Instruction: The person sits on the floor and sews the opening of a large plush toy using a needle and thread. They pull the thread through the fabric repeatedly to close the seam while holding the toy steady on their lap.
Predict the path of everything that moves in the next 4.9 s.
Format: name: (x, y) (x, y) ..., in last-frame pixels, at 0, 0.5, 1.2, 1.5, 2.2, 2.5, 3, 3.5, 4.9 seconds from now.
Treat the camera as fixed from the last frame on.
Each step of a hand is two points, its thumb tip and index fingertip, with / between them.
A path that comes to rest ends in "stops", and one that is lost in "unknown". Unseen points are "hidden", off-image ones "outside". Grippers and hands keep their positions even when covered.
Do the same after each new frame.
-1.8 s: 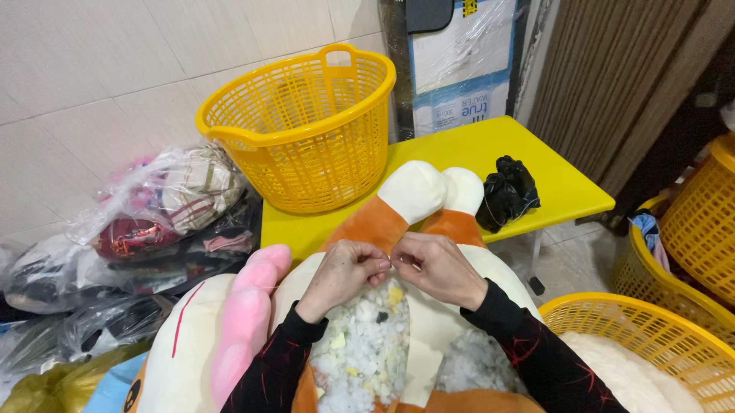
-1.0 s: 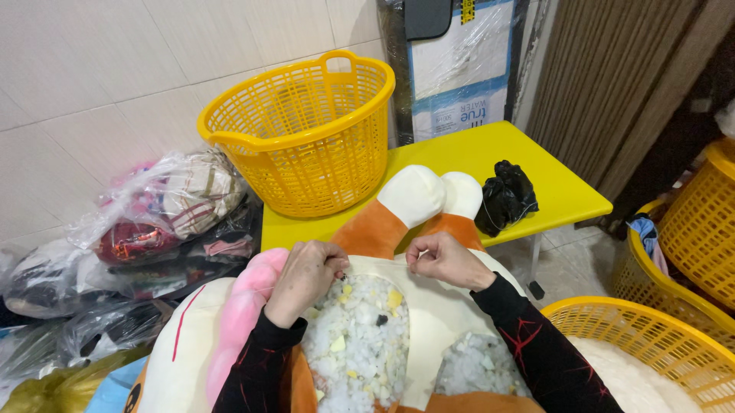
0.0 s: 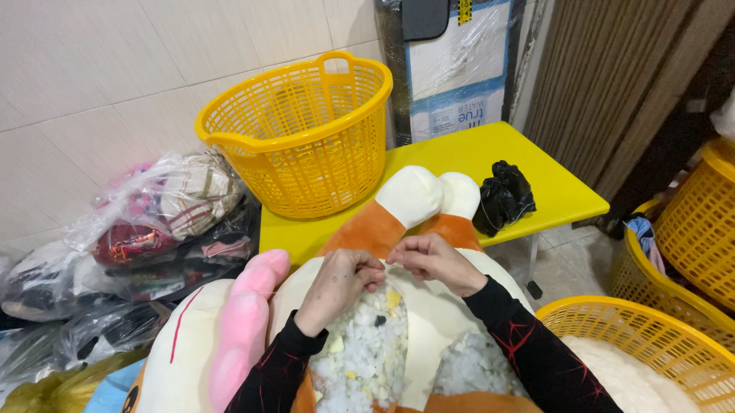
white sewing thread with needle: (386, 263) (383, 274) (385, 262) (385, 261) (407, 267) (404, 265) (397, 262) (392, 257) (391, 261)
left hand: (378, 273)/(378, 272) (380, 274)/(369, 265) (357, 257)/(357, 261) (351, 255)/(352, 258) (409, 276)/(401, 276) (395, 271)/(386, 272) (381, 255)/(374, 258) (371, 251)/(364, 255) (388, 258)/(392, 272)
right hand: (399, 258)/(392, 264) (390, 278)/(386, 272) (416, 266)/(416, 268) (419, 266)/(420, 270) (417, 271)/(416, 274) (419, 269)/(421, 274) (420, 266)/(421, 270) (421, 266)/(423, 269) (399, 262)/(404, 269)

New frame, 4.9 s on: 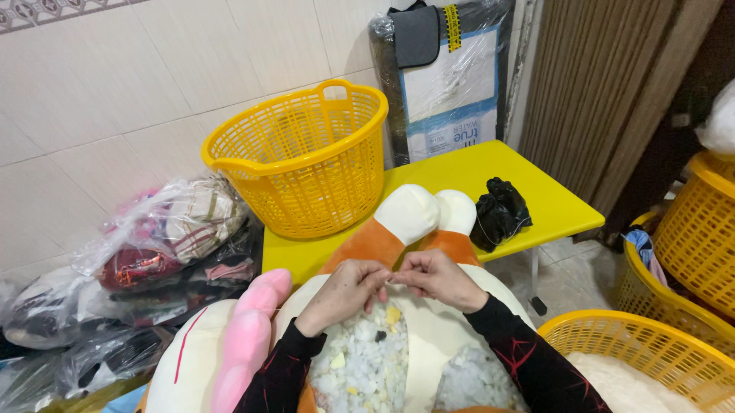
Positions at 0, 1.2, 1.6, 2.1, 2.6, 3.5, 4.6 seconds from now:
white sewing thread with needle: (390, 278) (356, 274) (366, 277) (367, 257) (392, 249) (395, 233) (362, 260)
left hand: (387, 274)/(392, 288) (349, 274)/(348, 281) (357, 275)/(356, 282) (295, 287)/(295, 287) (276, 285)/(276, 290) (303, 283)/(301, 283) (360, 299)/(358, 272)
right hand: (398, 278)/(404, 285) (494, 218)/(510, 191) (372, 280)/(377, 287) (439, 231)/(436, 242) (499, 218)/(496, 228) (496, 186)/(498, 173) (362, 241)/(360, 247)

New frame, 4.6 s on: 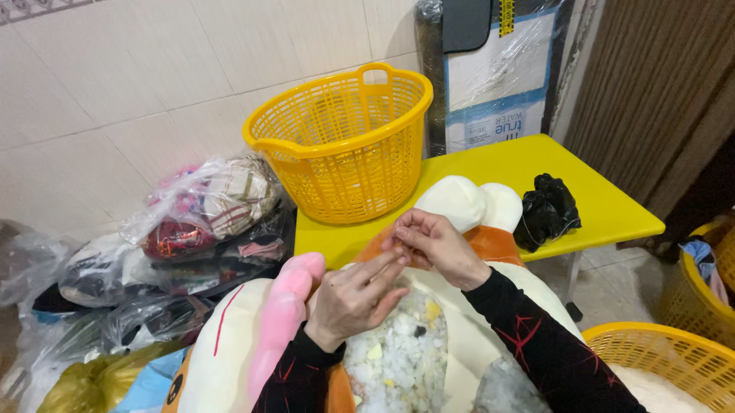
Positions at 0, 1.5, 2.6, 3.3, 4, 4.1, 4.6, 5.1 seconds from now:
white sewing thread with needle: (402, 250) (370, 249) (376, 271) (375, 266) (372, 269) (373, 267) (378, 254) (380, 240)
left hand: (400, 290)/(400, 263) (361, 244)/(365, 242) (349, 254)/(344, 235) (365, 269)/(373, 254) (370, 267)/(365, 260) (369, 269)/(367, 267) (347, 259)/(346, 255) (334, 240)/(336, 235)
right hand: (401, 230)/(398, 235) (380, 253)/(383, 257) (386, 273)/(386, 278) (386, 267)/(387, 273) (377, 267)/(377, 270) (379, 269)/(382, 269) (413, 250)/(420, 250) (422, 235)/(425, 243)

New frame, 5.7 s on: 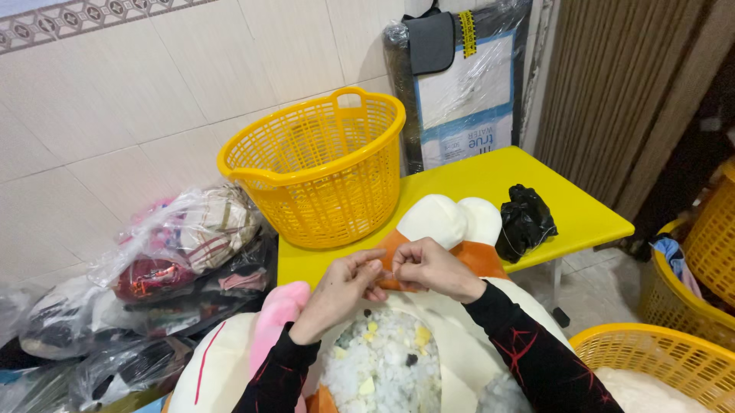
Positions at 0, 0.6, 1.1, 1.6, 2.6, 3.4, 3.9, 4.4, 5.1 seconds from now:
white sewing thread with needle: (387, 271) (386, 276) (381, 277) (378, 264) (398, 280) (384, 277) (383, 272) (380, 257) (387, 276)
left hand: (378, 265)/(387, 255) (378, 277)/(380, 264) (367, 280)/(368, 280) (337, 263)/(335, 263) (395, 289)/(399, 273) (377, 276)/(382, 281) (375, 278)/(378, 284) (340, 260)/(344, 263) (369, 278)/(379, 259)
right hand: (400, 273)/(402, 279) (389, 282)/(387, 280) (398, 276)/(399, 272) (423, 265)/(422, 267) (408, 279)/(408, 283) (392, 280)/(385, 268) (396, 273)/(395, 267) (420, 259)/(418, 257) (405, 280)/(404, 285)

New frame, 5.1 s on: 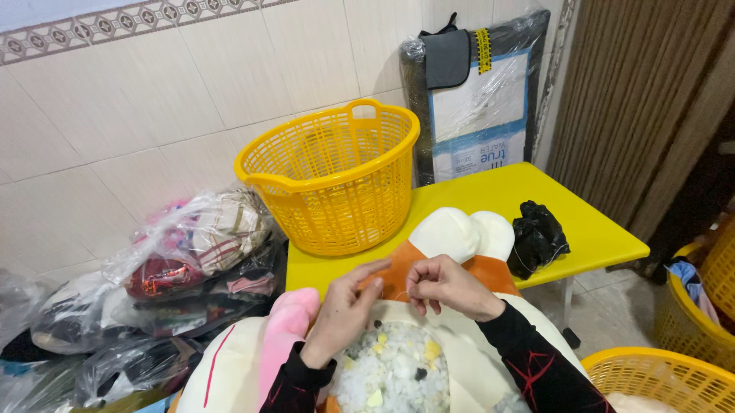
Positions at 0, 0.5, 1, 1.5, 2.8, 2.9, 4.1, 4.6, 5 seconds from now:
white sewing thread with needle: (397, 288) (394, 289) (388, 292) (388, 292) (407, 300) (404, 297) (396, 294) (387, 280) (383, 294)
left hand: (379, 289)/(389, 270) (385, 290)/(387, 296) (384, 288)/(387, 295) (381, 288)/(381, 292) (403, 304)/(405, 294) (395, 300)/(397, 304) (383, 298)/(387, 306) (349, 278)/(351, 283) (337, 281)/(332, 249)
right hand: (415, 292)/(414, 297) (409, 286)/(408, 292) (387, 305)/(387, 279) (397, 297)/(396, 286) (415, 297)/(411, 299) (414, 295)/(409, 293) (411, 295)/(414, 290) (424, 282)/(423, 283) (415, 292)/(415, 297)

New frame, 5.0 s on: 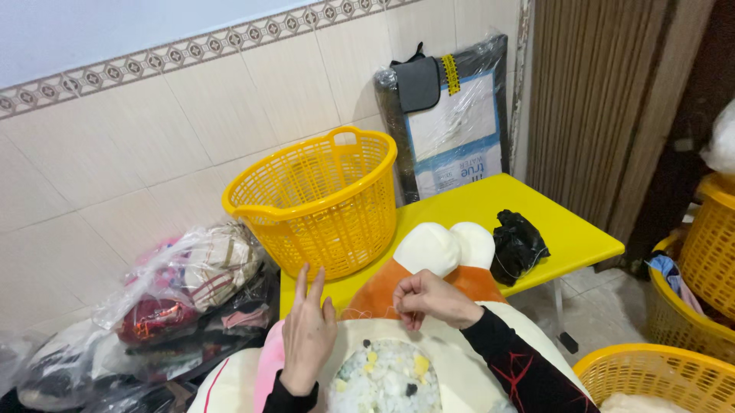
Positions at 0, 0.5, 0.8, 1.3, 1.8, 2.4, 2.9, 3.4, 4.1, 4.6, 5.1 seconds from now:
white sewing thread with needle: (370, 311) (386, 312) (377, 305) (371, 305) (394, 318) (376, 306) (372, 312) (393, 321) (380, 318) (372, 311) (396, 320)
left hand: (324, 302)/(318, 271) (377, 309)/(377, 310) (353, 297)/(351, 299) (336, 299)/(333, 300) (391, 326)/(389, 310) (348, 301)/(346, 304) (339, 307)/(333, 286) (386, 318)/(387, 320) (352, 323)/(355, 316) (332, 311)/(335, 306) (391, 321)/(392, 313)
right hand: (400, 306)/(401, 311) (399, 313)/(397, 318) (405, 308)/(406, 314) (408, 306)/(407, 311) (399, 315)/(399, 321) (409, 311)/(410, 316) (408, 310)/(408, 315) (403, 320)/(403, 324) (410, 319)/(410, 325) (410, 314)/(411, 320) (405, 315)/(405, 322)

